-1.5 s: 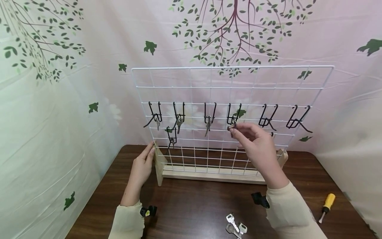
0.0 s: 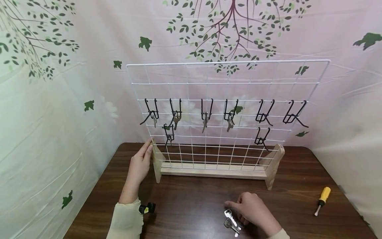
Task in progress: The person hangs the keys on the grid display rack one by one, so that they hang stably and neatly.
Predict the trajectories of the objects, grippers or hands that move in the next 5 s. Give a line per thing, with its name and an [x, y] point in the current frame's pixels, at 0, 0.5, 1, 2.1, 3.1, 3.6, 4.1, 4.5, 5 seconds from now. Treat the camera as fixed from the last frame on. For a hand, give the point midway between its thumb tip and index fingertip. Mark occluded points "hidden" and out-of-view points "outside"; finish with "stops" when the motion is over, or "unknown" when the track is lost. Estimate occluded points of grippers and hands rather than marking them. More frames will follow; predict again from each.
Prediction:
silver key on a ring: [230, 216] [231, 219] [231, 219] [228, 219] [234, 187] [260, 150] [265, 138] [262, 133] [262, 131]
right hand: [235, 213] [233, 220] [233, 220] [229, 216] [236, 182] [267, 145] [272, 132] [270, 127] [269, 126]

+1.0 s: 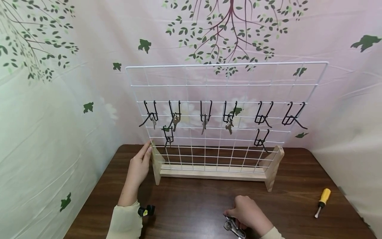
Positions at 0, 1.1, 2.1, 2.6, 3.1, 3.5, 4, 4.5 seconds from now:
silver key on a ring: [231, 221] [228, 221] [234, 188] [259, 151] [264, 139] [261, 134] [261, 132] [262, 129]
right hand: [233, 221] [229, 218] [236, 184] [266, 145] [271, 133] [269, 128] [268, 127] [276, 140]

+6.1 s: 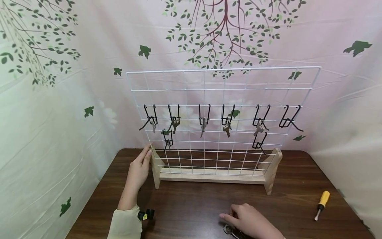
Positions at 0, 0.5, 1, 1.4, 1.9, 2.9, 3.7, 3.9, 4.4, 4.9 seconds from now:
silver key on a ring: [230, 231] [233, 234] [233, 236] outside [234, 220] [259, 173] [257, 165] [256, 164] [255, 165] [262, 165]
right hand: [230, 223] [231, 233] [231, 236] [230, 238] [233, 215] [263, 164] [263, 154] [265, 155] [264, 158] [261, 169]

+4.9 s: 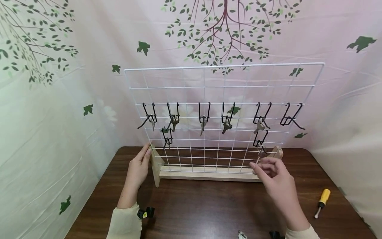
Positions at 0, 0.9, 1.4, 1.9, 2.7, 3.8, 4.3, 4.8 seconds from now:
square-headed silver key: [242, 235] [242, 235] outside outside outside [256, 208] [299, 153] [299, 155]
right hand: [261, 164] outside outside unknown

